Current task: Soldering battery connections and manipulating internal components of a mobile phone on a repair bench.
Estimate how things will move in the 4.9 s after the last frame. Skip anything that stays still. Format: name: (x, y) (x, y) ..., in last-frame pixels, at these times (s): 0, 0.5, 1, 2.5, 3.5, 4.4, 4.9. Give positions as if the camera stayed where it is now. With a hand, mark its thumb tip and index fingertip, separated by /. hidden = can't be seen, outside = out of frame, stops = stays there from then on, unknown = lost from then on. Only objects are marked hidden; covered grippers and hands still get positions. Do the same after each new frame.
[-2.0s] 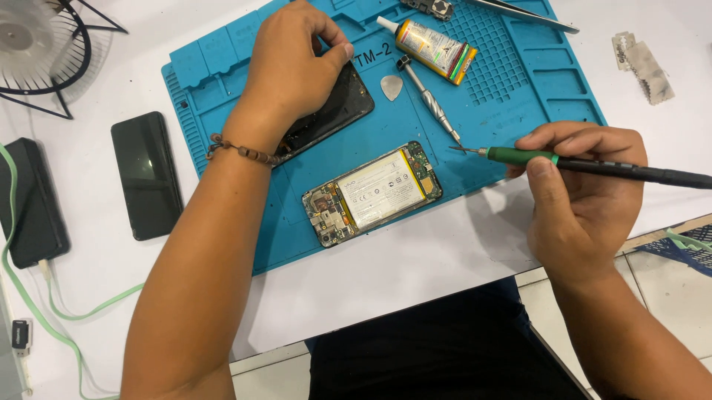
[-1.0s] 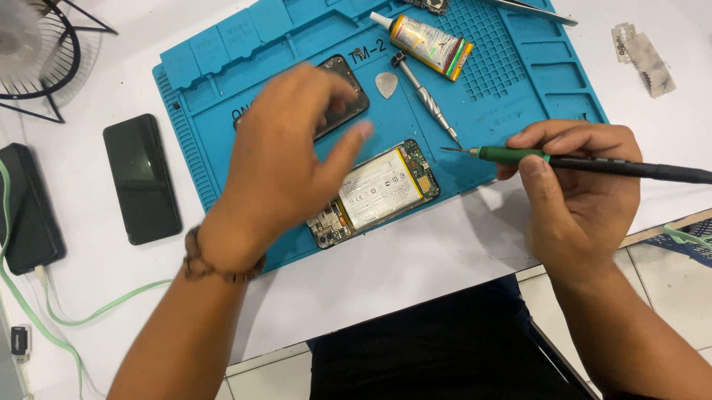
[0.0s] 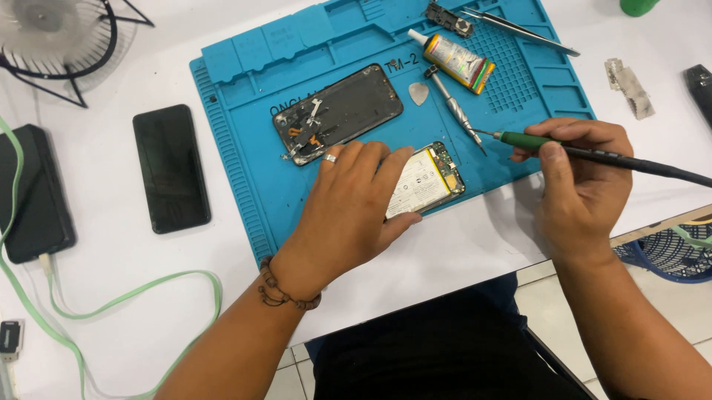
soldering iron with green grip: (567, 150) (575, 137) (589, 146) (581, 142) stops
left hand: (416, 219)/(409, 152) (421, 218)/(412, 147) (423, 201)/(408, 140) (426, 125)/(419, 138) (404, 141)/(419, 146) (440, 130)/(434, 139) (432, 131)/(418, 147)
right hand: (552, 142)/(565, 137) (568, 129)/(570, 127) (585, 144)/(598, 141) (571, 141)/(582, 135) stops

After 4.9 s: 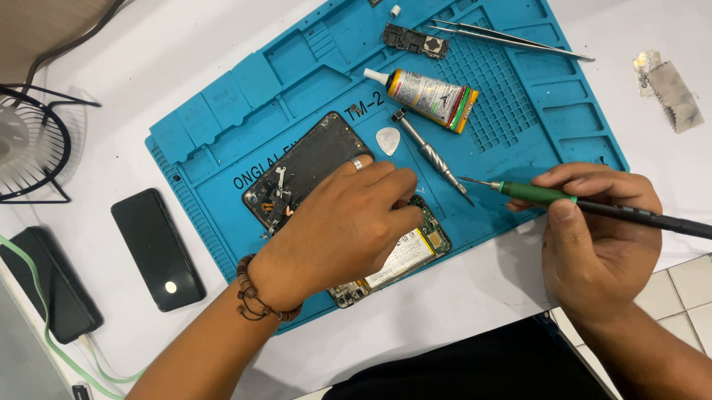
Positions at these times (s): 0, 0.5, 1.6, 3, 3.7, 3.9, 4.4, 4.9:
soldering iron with green grip: (580, 204) (579, 205) (578, 203) (610, 189) (606, 188) (605, 189) (599, 184) (599, 183)
small green circuit board: (432, 229) (432, 229) (432, 229) (432, 229) (422, 225) (390, 245) (384, 258) (357, 218)
left hand: (399, 204)/(383, 229) (389, 211)/(401, 226) (410, 209)/(400, 219) (413, 224)/(413, 236) (395, 219)/(402, 227) (373, 256)/(376, 261) (347, 279)/(357, 279) (345, 245)/(328, 219)
right hand: (564, 199)/(581, 189) (563, 200)/(580, 190) (561, 199)/(578, 188) (601, 184)/(616, 173) (595, 185)/(611, 173) (594, 184)/(610, 173) (591, 184)/(608, 176) (591, 183)/(602, 174)

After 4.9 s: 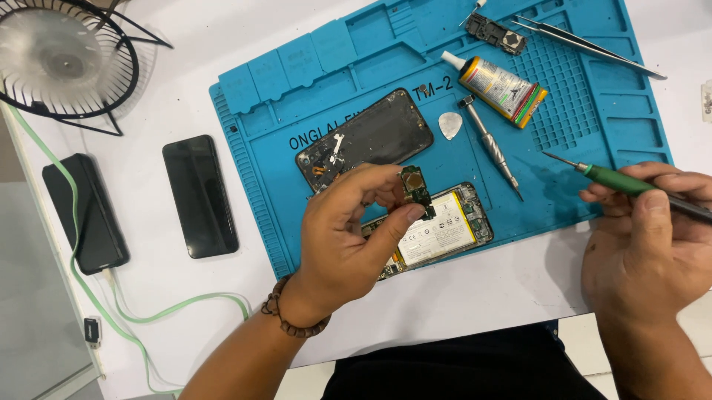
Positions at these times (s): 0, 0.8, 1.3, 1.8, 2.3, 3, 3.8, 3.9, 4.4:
soldering iron with green grip: (659, 194) (658, 193) (657, 194) (691, 201) outside (701, 181) stops
small green circuit board: (416, 192) (431, 204) (437, 210) (462, 202) (489, 228) (480, 233) (469, 218) (469, 215) (471, 211)
left hand: (417, 208)/(406, 180) (415, 213)/(414, 168) (418, 215)/(421, 182) (449, 216)/(453, 189) (450, 217)/(475, 217) (443, 256)/(453, 251) (450, 232)/(442, 203) (452, 234)/(444, 199) (455, 236)/(446, 199)
right hand: (651, 193)/(663, 186) (653, 193)/(664, 184) (647, 189)/(667, 183) (674, 194)/(691, 187) (704, 186)/outside (699, 187)/(711, 170) (703, 186)/(696, 161) (702, 185)/(686, 159) (703, 184)/(679, 156)

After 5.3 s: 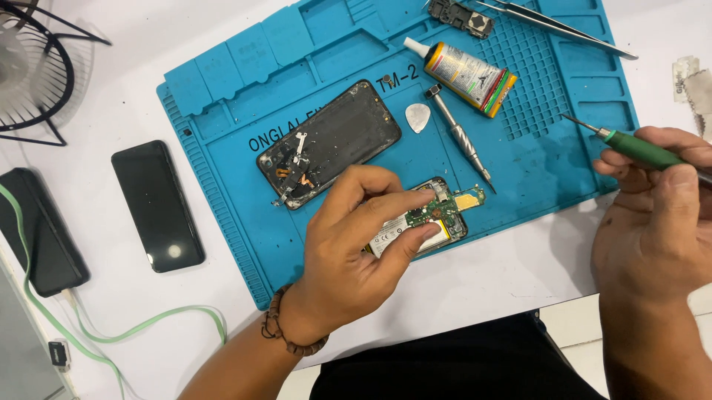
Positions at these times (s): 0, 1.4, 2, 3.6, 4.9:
small green circuit board: (445, 207) (404, 165) (421, 131) stops
left hand: (433, 226)/(427, 192) (392, 167)/(404, 151) (416, 126)/(418, 104) unknown
right hand: (677, 172)/(670, 143) (669, 171)/(690, 154) (671, 170)/(692, 162) unknown

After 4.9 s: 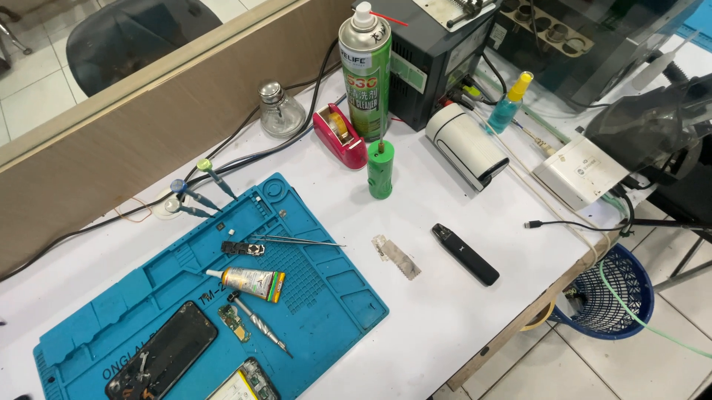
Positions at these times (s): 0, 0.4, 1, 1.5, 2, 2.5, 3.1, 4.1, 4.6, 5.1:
opened phone chassis: (245, 389) (245, 389) outside outside (151, 384) (183, 388) outside outside outside outside
silver phone battery with yellow edges: (234, 390) (234, 390) outside outside (158, 398) outside outside outside outside outside

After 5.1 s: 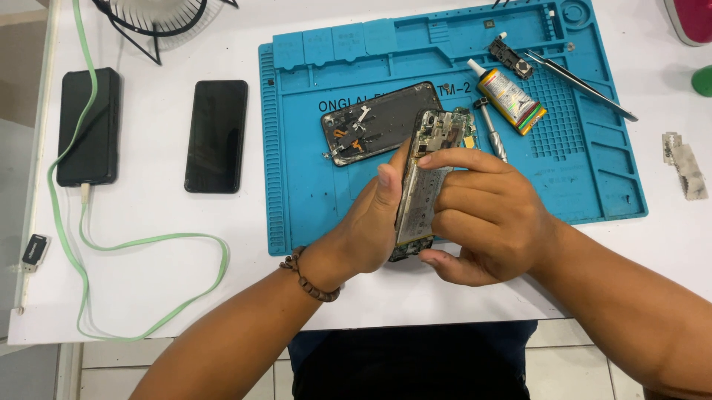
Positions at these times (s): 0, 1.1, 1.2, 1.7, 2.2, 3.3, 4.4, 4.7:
opened phone chassis: (423, 186) (430, 191) (434, 193) (425, 184) (413, 188) (379, 151) (410, 214) (411, 211)
silver phone battery with yellow edges: (418, 201) (426, 215) (429, 216) (431, 202) (426, 188) (441, 114) (465, 95) (471, 92)
left hand: (386, 167)/(462, 136) (406, 189)/(464, 148) (412, 189)/(465, 149) (418, 166)/(451, 137) (410, 155)/(439, 137) (379, 141)/(410, 112) (427, 210)/(431, 175) (433, 212)/(433, 170)
right hand: (424, 254)/(444, 234) (425, 257)/(452, 234) (426, 256)/(453, 236) (422, 230)/(430, 216) (415, 208)/(431, 197) (472, 143)/(447, 105) (482, 107)/(488, 82) (487, 105)/(498, 89)

